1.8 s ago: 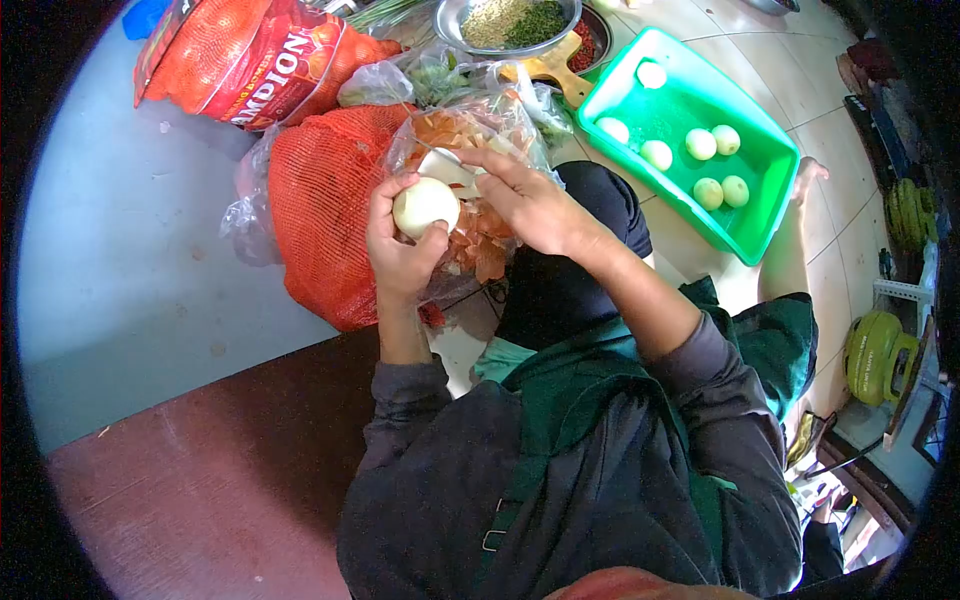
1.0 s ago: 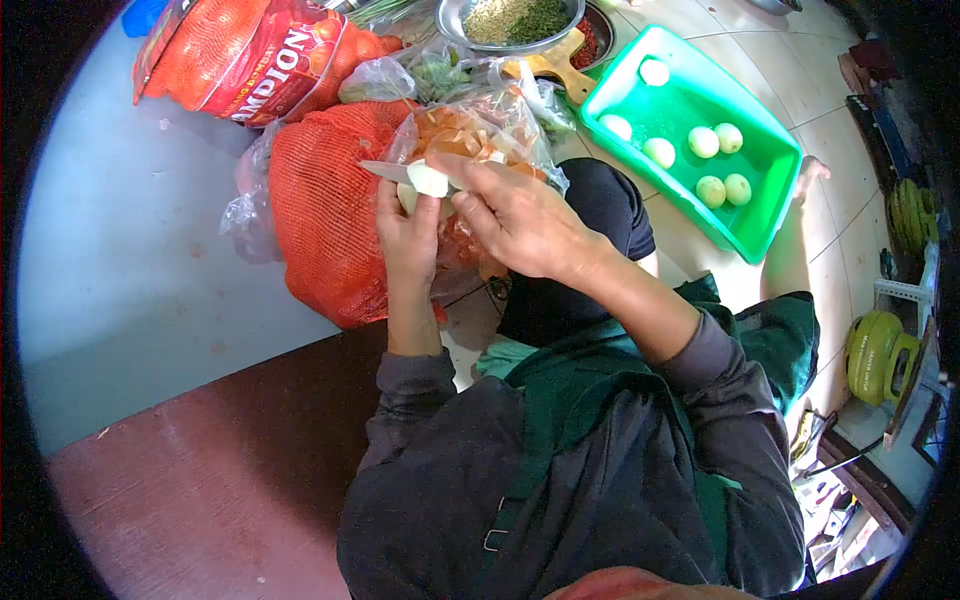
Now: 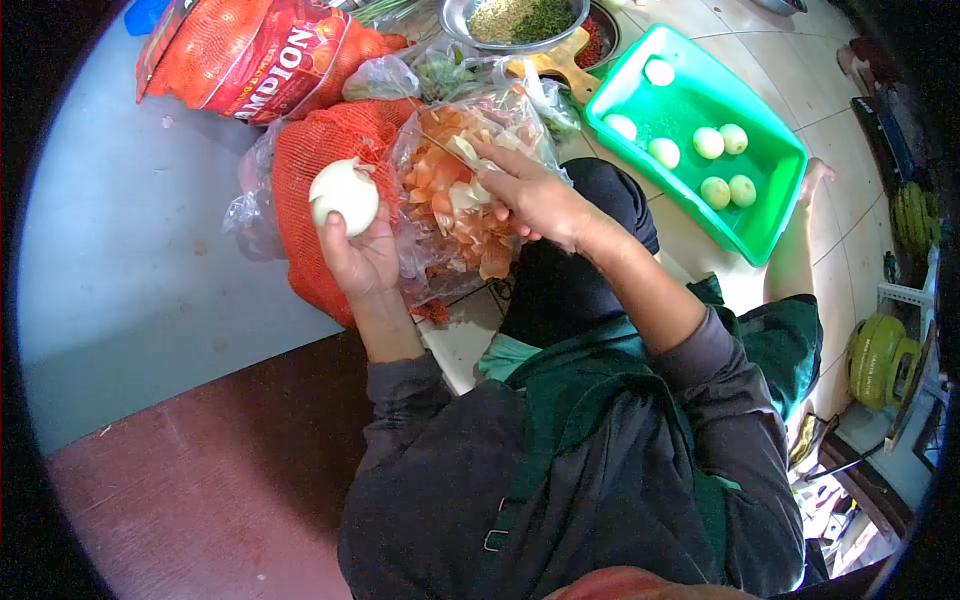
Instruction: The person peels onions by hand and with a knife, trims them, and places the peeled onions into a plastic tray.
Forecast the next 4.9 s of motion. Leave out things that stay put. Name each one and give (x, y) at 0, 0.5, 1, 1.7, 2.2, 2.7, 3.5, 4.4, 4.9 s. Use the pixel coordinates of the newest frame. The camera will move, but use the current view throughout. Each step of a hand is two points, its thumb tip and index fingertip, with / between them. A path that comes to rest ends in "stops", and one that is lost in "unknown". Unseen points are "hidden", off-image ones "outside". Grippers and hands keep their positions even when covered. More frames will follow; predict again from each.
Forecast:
peeled white onion: (343, 198) (402, 191) (393, 192) (407, 197) (360, 197) (374, 192) (687, 153) (690, 161) (690, 161)
kitchen knife: (462, 159) (423, 182) (455, 172) (459, 172) (463, 177) (442, 147) (710, 209) (535, 136) (514, 160)
left hand: (327, 213)/(332, 175) (415, 205)/(379, 169) (361, 199)/(387, 161) (387, 207)/(389, 163) (342, 222)/(330, 175) (377, 206)/(339, 168) (482, 186)/(444, 141) (453, 178)/(448, 119) (457, 174)/(454, 153)
right hand: (480, 176)/(475, 153) (455, 196)/(438, 156) (472, 187)/(471, 152) (469, 173)/(457, 156) (474, 200)/(471, 153) (468, 179)/(475, 161) (726, 162)/(711, 161) (553, 181)/(554, 155) (553, 210)/(553, 179)

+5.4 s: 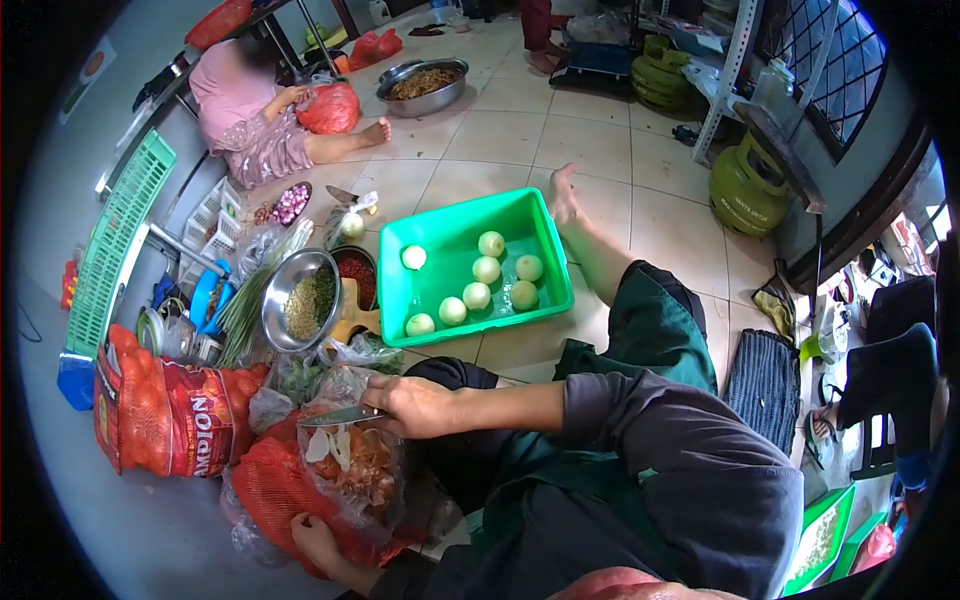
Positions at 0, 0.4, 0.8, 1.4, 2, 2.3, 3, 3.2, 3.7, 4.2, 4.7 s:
kitchen knife: (348, 415) (373, 396) (419, 336) (434, 331) (462, 347) (475, 338) (464, 351) (461, 356) (463, 369) (456, 385) (421, 397)
red mesh onion sack: (278, 492) (283, 496) (296, 510) (289, 508) (282, 489) (275, 483) (275, 474) (271, 469) (272, 477) (292, 513) (292, 513)
left hand: (308, 517)/(299, 515) (305, 505)/(303, 502) (339, 521)/(337, 530) (262, 520)/(264, 522) (328, 478)/(332, 482) (338, 451)/(340, 456) (328, 431)/(332, 432) (310, 435)/(315, 430) (289, 499)/(292, 474) (398, 433)/(390, 413) (427, 437)/(392, 408)
right hand: (379, 425)/(371, 407) (403, 403)/(394, 386) (423, 365)/(414, 354) (434, 360)/(426, 350) (477, 363)/(476, 351) (498, 358)/(498, 349) (486, 370)/(487, 359) (486, 376)/(477, 358) (485, 391)/(472, 371) (471, 418)/(458, 392) (445, 442)/(421, 390)

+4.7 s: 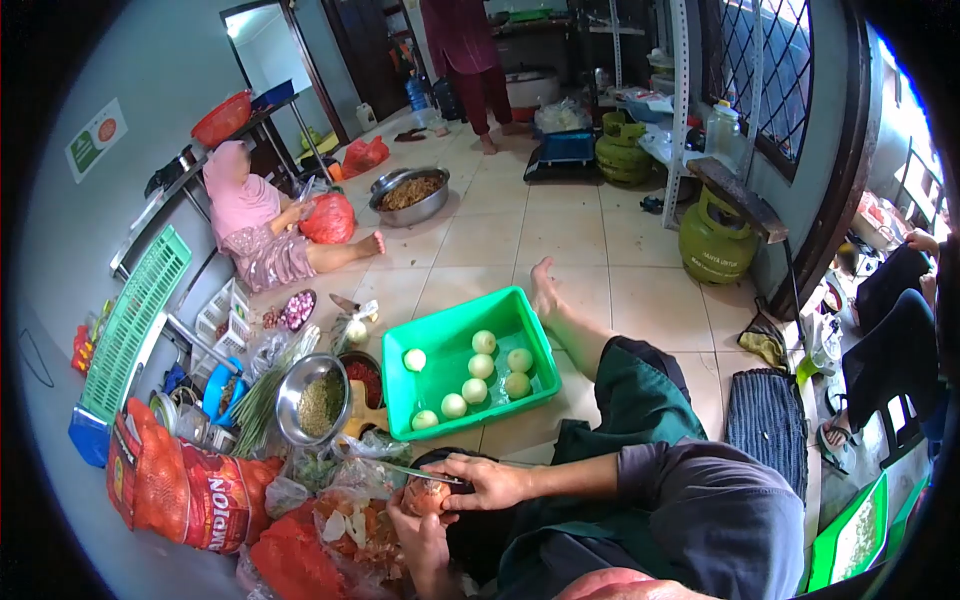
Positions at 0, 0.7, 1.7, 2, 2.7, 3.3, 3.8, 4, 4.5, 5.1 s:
kitchen knife: (425, 474) (400, 499) (337, 551) (343, 557) (340, 552) (337, 544) (337, 542) (338, 537) (343, 523) (344, 517)
brown-skinned onion: (426, 495) (335, 540) (338, 562) (340, 563) (346, 561) (342, 559) (343, 559) (345, 557) (334, 559) (328, 552)
left hand: (432, 507)/(400, 486) (325, 552)/(322, 532) (345, 560)/(321, 554) (353, 554)/(319, 552) (361, 553)/(325, 555) (357, 551)/(323, 552) (354, 551)/(321, 552) (356, 550)/(324, 549) (331, 579)/(324, 548) (315, 565)/(304, 546)
right hand: (448, 510)/(425, 468) (435, 526)/(411, 493) (359, 549)/(336, 531) (363, 551)/(334, 534) (359, 550)/(342, 533) (352, 545)/(351, 539) (352, 543)/(340, 534) (354, 539)/(352, 536) (354, 528)/(353, 524) (352, 519)/(364, 528)

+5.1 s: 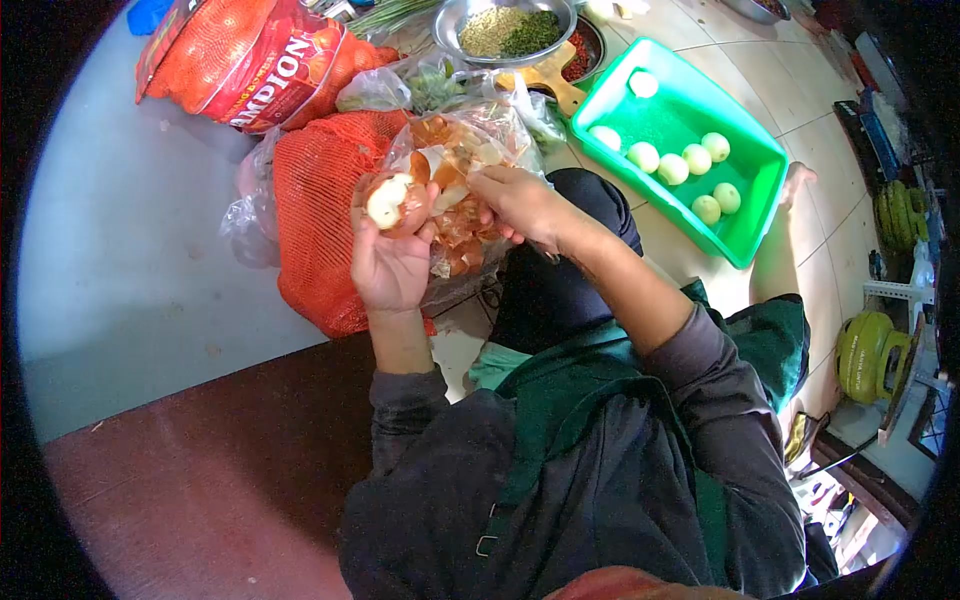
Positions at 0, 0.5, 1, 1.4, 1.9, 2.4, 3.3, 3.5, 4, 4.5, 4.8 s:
kitchen knife: (459, 168) (426, 198) (432, 188) (472, 164) (430, 183) (423, 207) (435, 207) (436, 208) (432, 203) (443, 176) (457, 171)
brown-skinned onion: (398, 204) (410, 200) (413, 201) (423, 208) (417, 200) (419, 207) (425, 206) (425, 205) (425, 206) (428, 206) (418, 203)
left hand: (364, 215)/(367, 174) (401, 215)/(382, 177) (411, 212)/(387, 176) (386, 211)/(406, 172) (415, 201)/(395, 172) (445, 213)/(409, 174) (445, 215)/(413, 174) (446, 213)/(414, 174) (444, 210)/(415, 176) (442, 215)/(409, 180) (426, 211)/(399, 178)
right hand: (470, 181)/(470, 199) (457, 219)/(451, 179) (464, 206)/(453, 180) (481, 182)/(470, 164) (465, 204)/(449, 167) (458, 218)/(436, 180) (472, 221)/(452, 185) (474, 219)/(450, 183) (470, 218)/(450, 184) (473, 193)/(459, 170) (479, 190)/(467, 161)

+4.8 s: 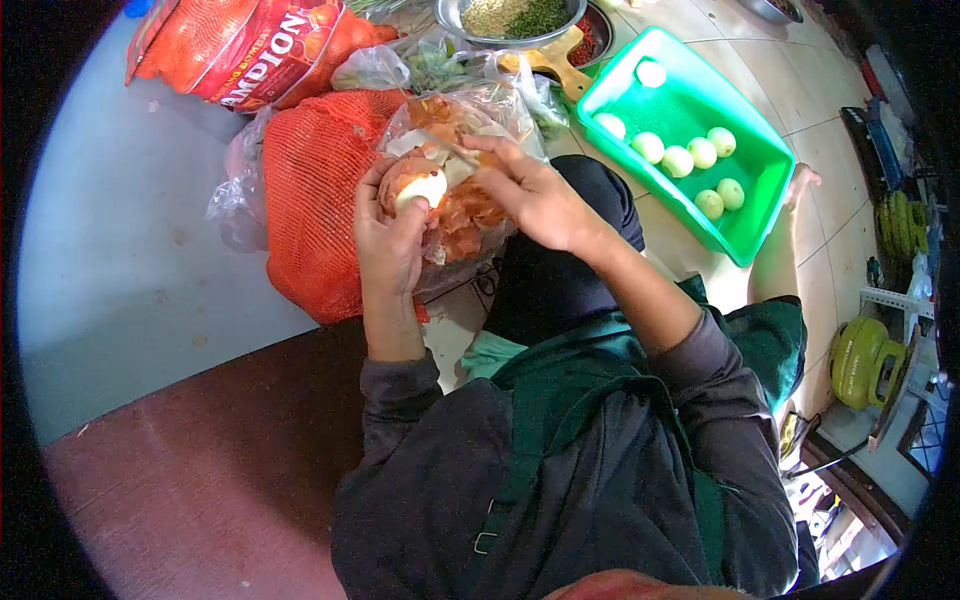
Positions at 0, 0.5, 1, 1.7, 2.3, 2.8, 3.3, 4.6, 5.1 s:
kitchen knife: (458, 154) (425, 182) (425, 179) (419, 169) (446, 146) (456, 143) (443, 151) (414, 178) (405, 189)
left hand: (423, 195)/(395, 160) (434, 195)/(404, 166) (438, 194)/(406, 164) (431, 188)/(400, 163) (379, 192)/(394, 159) (383, 189)/(382, 158) (375, 184)/(394, 155) (362, 177)/(404, 150) (369, 176)/(408, 154)
right hand: (481, 175)/(469, 144) (469, 202)/(445, 165) (469, 195)/(450, 164) (468, 191)/(449, 161) (483, 170)/(467, 140) (485, 174)/(480, 163) (473, 181)/(476, 140) (454, 205)/(439, 161) (449, 210)/(429, 164)

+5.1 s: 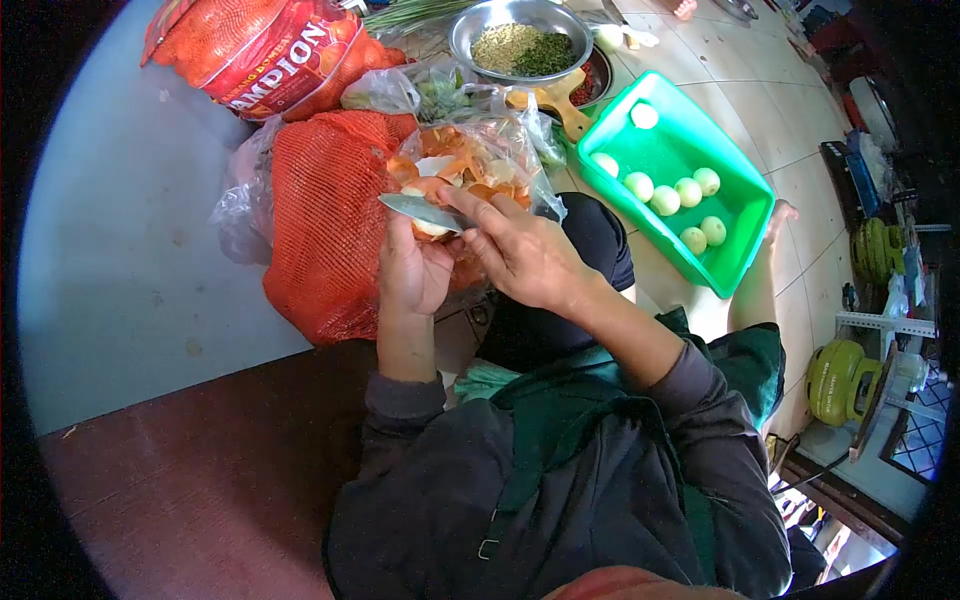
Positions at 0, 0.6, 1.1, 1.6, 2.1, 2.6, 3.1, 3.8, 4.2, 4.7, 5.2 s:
kitchen knife: (430, 214) (458, 178) (479, 162) (495, 162) (442, 206) (450, 201) (437, 210) (433, 206) (433, 206) (449, 189) (446, 179)
brown-skinned onion: (429, 213) (448, 218) (446, 229) (429, 207) (432, 204) (430, 210) (425, 223) (426, 228) (429, 230) (427, 225) (422, 221)
left hand: (391, 198)/(430, 181) (413, 203)/(450, 192) (433, 222)/(440, 188) (432, 208)/(413, 177) (443, 209)/(417, 178) (446, 216)/(414, 183) (442, 226)/(416, 194) (442, 231)/(417, 201) (447, 233)/(422, 197) (436, 235)/(414, 193) (434, 232)/(409, 184)
right hand: (472, 239)/(456, 192) (486, 204)/(473, 183) (504, 185)/(493, 159) (518, 194)/(514, 174) (484, 221)/(469, 181) (486, 218)/(469, 174) (472, 225)/(458, 190) (468, 223)/(455, 196) (466, 221)/(454, 192) (467, 208)/(455, 202) (474, 199)/(466, 187)

